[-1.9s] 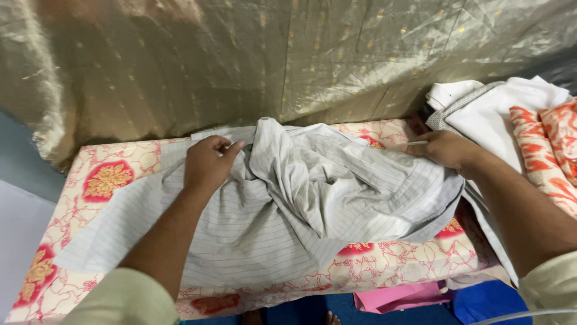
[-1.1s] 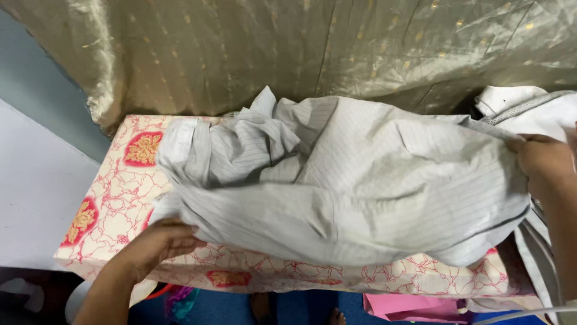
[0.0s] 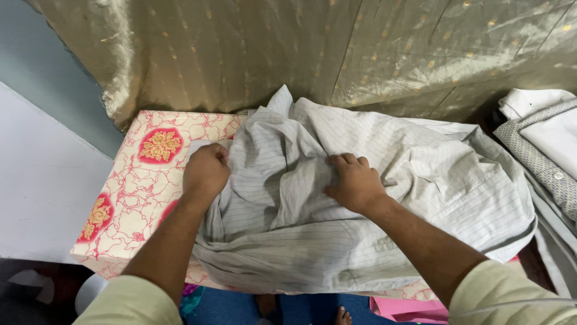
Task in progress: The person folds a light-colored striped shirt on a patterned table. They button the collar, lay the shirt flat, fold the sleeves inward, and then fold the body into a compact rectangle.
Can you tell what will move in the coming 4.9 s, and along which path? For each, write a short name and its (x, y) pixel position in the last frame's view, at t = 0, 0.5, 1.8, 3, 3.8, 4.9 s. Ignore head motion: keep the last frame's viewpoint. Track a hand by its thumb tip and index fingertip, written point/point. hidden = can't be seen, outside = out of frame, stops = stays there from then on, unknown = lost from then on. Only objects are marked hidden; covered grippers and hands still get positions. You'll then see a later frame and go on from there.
light gray striped shirt: (343, 203) (326, 196) (358, 183) (374, 182) (376, 161) (352, 169)
left hand: (224, 158)/(225, 157) (247, 147)/(241, 149) (258, 113)/(252, 119) (297, 132)/(303, 125) (194, 70)/(201, 70) (215, 112)/(213, 107)
right hand: (329, 186)/(332, 158) (449, 124)/(449, 109) outside/(543, 211) (531, 132)/(530, 128) (576, 108)/(560, 131) (490, 158)/(513, 156)

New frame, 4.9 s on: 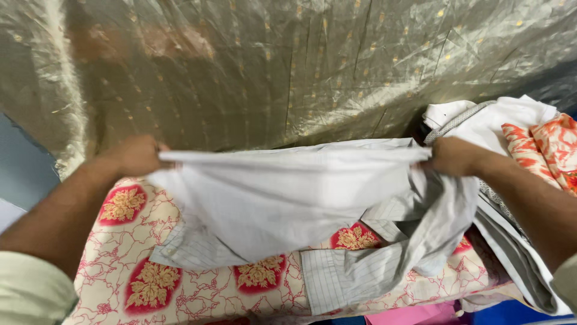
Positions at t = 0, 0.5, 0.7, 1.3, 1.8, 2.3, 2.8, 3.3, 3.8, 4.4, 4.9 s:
light gray striped shirt: (311, 199) (280, 167) (286, 226) (281, 234) (275, 241) (274, 243) (263, 243) (267, 243) (276, 242) (292, 235) (282, 209)
left hand: (175, 168)/(172, 164) (130, 192)/(141, 184) (162, 298)/(166, 293) (142, 295)/(131, 310) (148, 245)/(142, 243) (138, 214)/(121, 202) (99, 231)/(102, 238) (121, 248)/(109, 246) (171, 179)/(168, 182) (176, 151)/(177, 165) (143, 147)/(143, 144)
right hand: (419, 168)/(437, 163) (430, 185)/(414, 177) (394, 287)/(387, 267) (398, 309)/(393, 306) (377, 320)/(381, 312) (351, 299)/(369, 307) (345, 289)/(365, 304) (348, 285)/(366, 300) (410, 164)/(416, 159) (363, 152)/(370, 148) (413, 114)/(418, 119)

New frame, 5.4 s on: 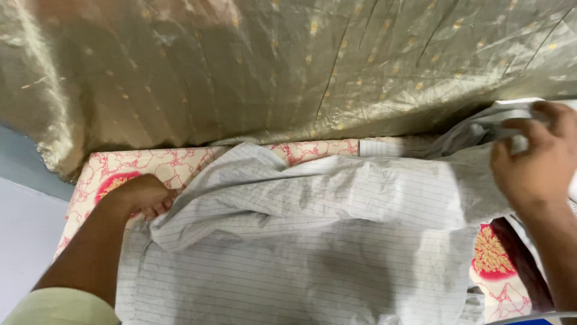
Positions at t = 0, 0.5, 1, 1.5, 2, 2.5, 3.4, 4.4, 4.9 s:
light gray striped shirt: (316, 235) (324, 237) (319, 217) (327, 234) (329, 234) (320, 218) (315, 227) (308, 236) (295, 241)
left hand: (185, 190)/(172, 204) (243, 160)/(225, 144) (153, 69)/(154, 77) (223, 166)/(214, 187) (229, 165)/(212, 152) (127, 94)/(125, 88) (152, 141)/(142, 122) (179, 247)/(170, 217) (145, 198)/(141, 215)
right hand: (509, 135)/(510, 123) (411, 181)/(422, 160) (463, 160)/(522, 118) (489, 132)/(479, 137) (449, 171)/(447, 151) (518, 112)/(510, 109) (352, 175)/(361, 157) (427, 231)/(434, 220) (256, 186)/(255, 179)

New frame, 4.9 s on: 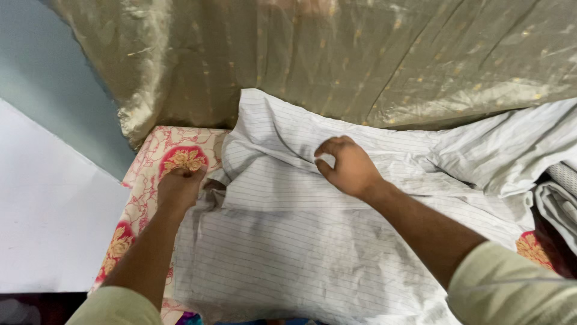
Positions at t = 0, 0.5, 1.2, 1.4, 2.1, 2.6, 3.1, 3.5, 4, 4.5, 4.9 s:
light gray striped shirt: (338, 226) (308, 222) (311, 207) (309, 207) (310, 209) (309, 212) (311, 213) (314, 212) (319, 214) (306, 210) (297, 197)
left hand: (205, 169)/(197, 184) (207, 188)/(204, 190) (190, 202)/(177, 202) (196, 214)/(188, 206) (195, 190)/(186, 185) (183, 206)/(172, 199) (179, 196)/(175, 194) (189, 192)/(183, 196) (208, 210)/(199, 206) (207, 212)/(204, 207) (169, 238)/(167, 229)
right hand: (320, 164)/(317, 157) (259, 125)/(258, 105) (279, 79)/(274, 61) (278, 83)/(273, 63) (281, 78)/(273, 58) (299, 67)/(290, 61) (297, 71)/(287, 68) (281, 92)/(274, 66) (252, 143)/(243, 140) (256, 153)/(224, 147) (216, 121)/(214, 110)

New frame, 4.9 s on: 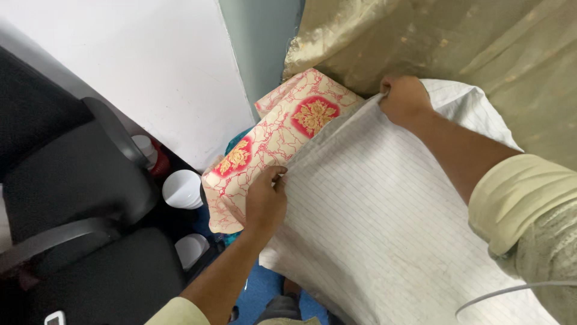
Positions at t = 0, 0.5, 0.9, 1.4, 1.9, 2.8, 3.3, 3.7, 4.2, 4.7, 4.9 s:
light gray striped shirt: (410, 226) (413, 220) (427, 240) (426, 261) (415, 269) (416, 271) (425, 286) (432, 278) (427, 278) (447, 293) (458, 296)
left hand: (282, 178)/(283, 169) (277, 221)/(264, 211) (282, 204)/(268, 214) (274, 234)/(255, 227) (283, 255)/(275, 240) (275, 216)/(267, 214) (282, 215)/(275, 220) (279, 202)/(275, 209) (273, 199)/(265, 206) (268, 192)/(259, 173) (342, 175)/(344, 158)
right hand: (378, 102)/(383, 91) (375, 124)/(376, 112) (454, 256)/(454, 251) outside outside outside outside outside outside outside outside

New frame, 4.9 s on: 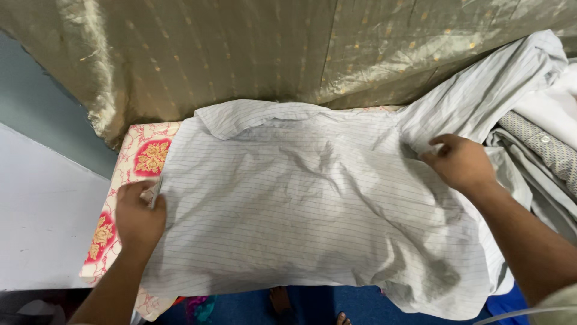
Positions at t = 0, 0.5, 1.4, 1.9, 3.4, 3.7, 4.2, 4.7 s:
light gray striped shirt: (320, 199) (323, 199) (326, 197) (327, 201) (336, 202) (332, 198) (322, 207) (324, 207)
left hand: (162, 198)/(151, 186) (229, 138)/(223, 101) (242, 154)/(238, 141) (242, 170)/(231, 148) (137, 244)/(123, 246) (152, 266)/(137, 269) (146, 262)/(133, 264) (146, 253)/(141, 259)
right hand: (421, 158)/(436, 144) (383, 131)/(392, 96) (389, 118)/(398, 101) (400, 138)/(406, 137) (516, 240)/(539, 242) (499, 259)/(484, 265) (500, 286)/(484, 289) (495, 253)/(486, 265)

